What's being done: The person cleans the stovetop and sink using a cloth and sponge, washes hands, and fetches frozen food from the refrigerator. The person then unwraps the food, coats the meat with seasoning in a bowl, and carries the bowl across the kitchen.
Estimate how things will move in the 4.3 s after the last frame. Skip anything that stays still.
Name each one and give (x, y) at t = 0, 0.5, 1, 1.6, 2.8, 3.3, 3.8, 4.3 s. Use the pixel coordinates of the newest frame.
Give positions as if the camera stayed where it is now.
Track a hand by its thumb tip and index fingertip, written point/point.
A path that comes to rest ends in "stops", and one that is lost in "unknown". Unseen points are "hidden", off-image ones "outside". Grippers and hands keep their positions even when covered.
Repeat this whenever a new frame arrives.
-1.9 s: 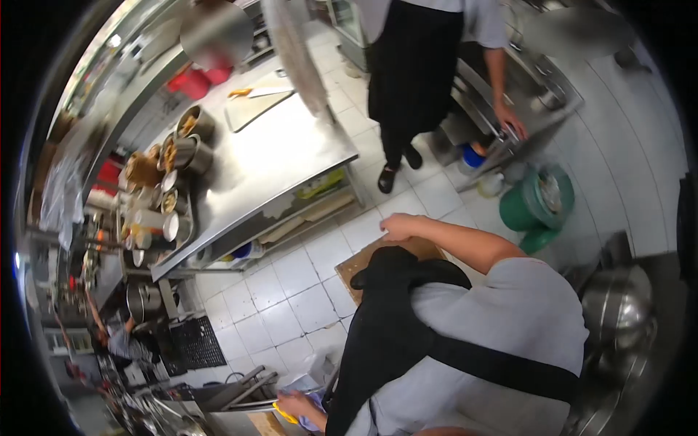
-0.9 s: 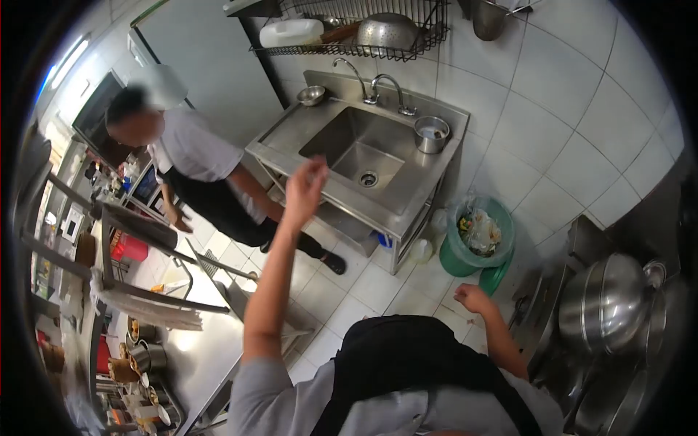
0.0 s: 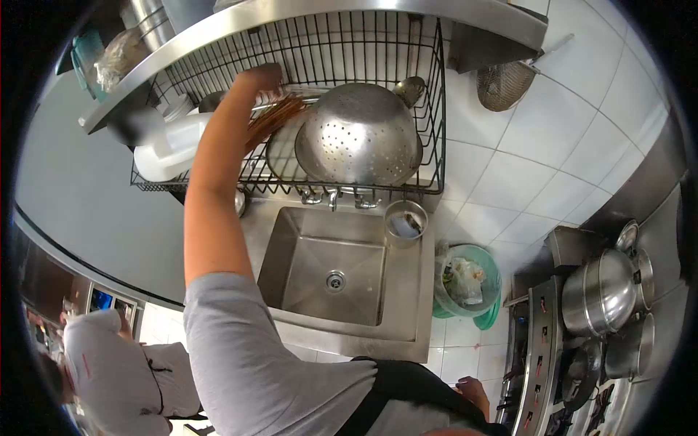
metal tongs: (297, 93) (289, 55) (466, 337) hidden hidden hidden hidden hidden
left hand: (271, 89)/(271, 82) (194, 87)/(192, 86) (439, 314)/(446, 302) outside outside unknown
right hand: (456, 383)/(458, 379) (452, 378)/(456, 375) outside unknown

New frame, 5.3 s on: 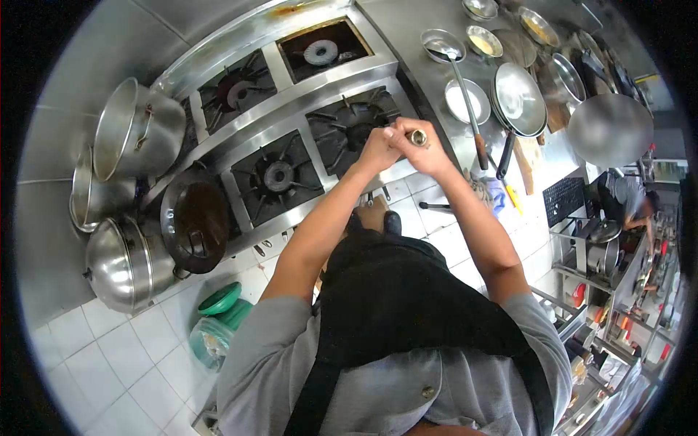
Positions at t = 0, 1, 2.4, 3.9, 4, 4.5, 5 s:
metal tongs: (414, 140) (502, 219) hidden hidden hidden hidden hidden
left hand: (405, 140)/(401, 135) (491, 230)/(496, 217) (289, 415)/(289, 412) (221, 423)/(216, 423) (220, 420)/(215, 419) outside outside
right hand: (388, 130)/(405, 143) (517, 257)/(519, 246) (291, 351)/(288, 347) outside outside outside outside

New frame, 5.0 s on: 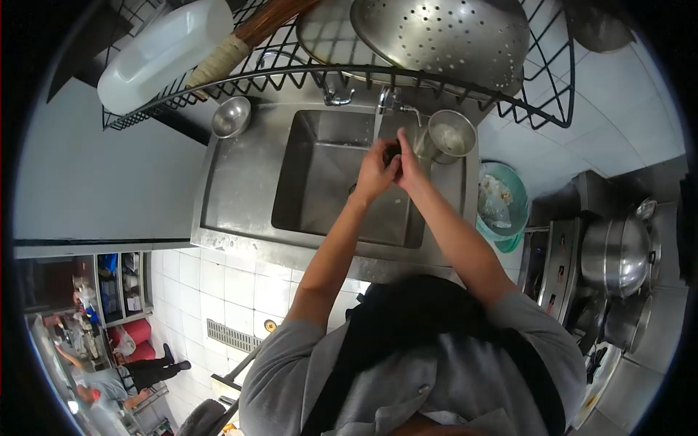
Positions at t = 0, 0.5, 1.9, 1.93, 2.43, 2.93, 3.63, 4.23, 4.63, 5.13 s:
blue and green sponge: (392, 156) (377, 164) (373, 173) (374, 173) (445, 122) hidden hidden (489, 402) outside (560, 429)
left hand: (395, 154)/(389, 140) (374, 172)/(367, 161) (363, 168)/(366, 167) (363, 167)/(366, 167) (382, 130)/(384, 143) (413, 117)/(416, 123) (391, 154)/(393, 156) (475, 293)/(469, 297) (459, 329)/(455, 326) (494, 359)/(489, 360)
right hand: (402, 130)/(385, 140) (386, 139)/(370, 156) (367, 164)/(366, 161) (368, 164)/(366, 160) (440, 119)/(449, 120) (441, 130)/(446, 118) (464, 119)/(458, 119) (494, 403)/(493, 398) outside (562, 429)/(561, 428)

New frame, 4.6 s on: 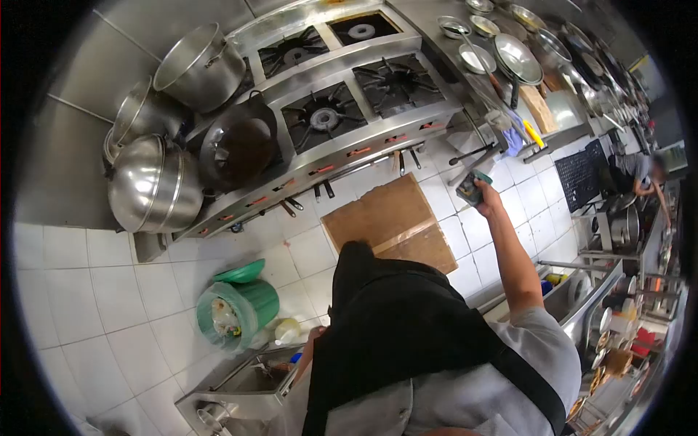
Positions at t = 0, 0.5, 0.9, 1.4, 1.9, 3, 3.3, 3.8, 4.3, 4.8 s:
blue and green sponge: (472, 187) (382, 34) (337, 22) (323, 24) (327, 18) (365, 10) (361, 12) (328, 20) (361, 10) (385, 17)
left hand: (329, 322)/(329, 326) (343, 245)/(347, 252) (343, 243)/(346, 251) (383, 226)/(384, 232) (347, 209)/(355, 214) (343, 222)/(350, 230) (343, 216)/(349, 224) (342, 190)/(346, 201) (346, 222)/(344, 219) (346, 222)/(345, 222)
right hand: (474, 176)/(469, 173) (379, 29)/(380, 30) (340, 24)/(338, 17) (331, 25)/(322, 23) (334, 17)/(327, 14) (370, 14)/(361, 8) (366, 15)/(357, 9) (339, 19)/(330, 14) (371, 11)/(361, 6) (393, 18)/(386, 12)

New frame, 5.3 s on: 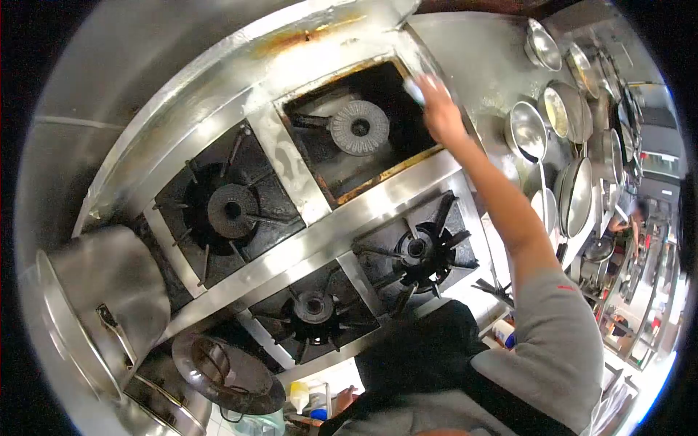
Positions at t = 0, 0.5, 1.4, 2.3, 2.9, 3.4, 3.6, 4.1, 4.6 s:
blue and green sponge: (416, 92) (434, 119) (414, 183) (393, 36) (389, 34) (399, 45) (434, 47) (412, 27) (439, 59)
left hand: (354, 381)/(359, 383) (361, 390)/(359, 384) (350, 376)/(355, 379) (356, 384)/(357, 382) (355, 386)/(358, 387) (358, 383)/(362, 383) (367, 382)/(370, 383) (396, 377)/(398, 380) (395, 378)/(395, 382)
right hand: (436, 102)/(419, 76) (453, 125)/(437, 100) (443, 188)/(426, 165) (394, 39)/(396, 34) (390, 41)/(392, 40) (410, 53)/(400, 39) (432, 62)/(419, 47) (424, 46)/(412, 35) (434, 67)/(425, 56)

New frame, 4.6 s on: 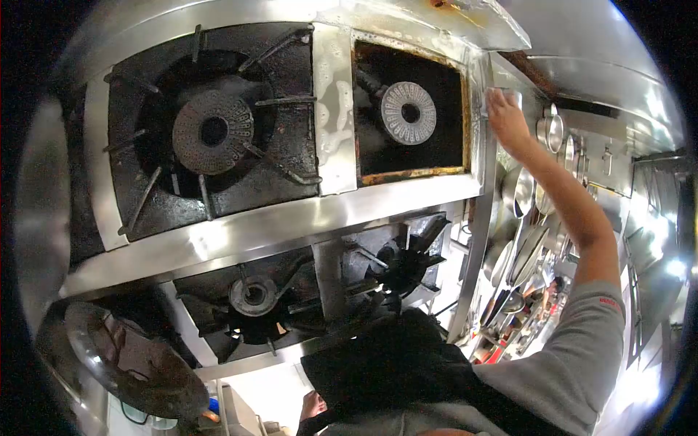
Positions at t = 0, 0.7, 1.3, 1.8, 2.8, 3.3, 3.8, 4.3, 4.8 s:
blue and green sponge: (501, 100) (497, 119) (499, 104) (487, 141) (392, 25) (421, 43) (406, 46) (404, 40) (415, 37)
left hand: (319, 387)/(318, 392) (318, 389)/(319, 394) (311, 386)/(313, 393) (308, 389)/(312, 393) (289, 394)/(290, 395) (294, 399)/(292, 389) (290, 391)/(292, 393) (284, 394)/(286, 395) (281, 394)/(283, 392)
right hand: (493, 103)/(490, 90) (497, 122)/(489, 103) (498, 128)/(488, 107) (495, 157)/(492, 137) (403, 42)/(397, 20) (435, 54)/(429, 33) (439, 64)/(432, 42) (432, 57)/(426, 40) (431, 48)/(423, 26)

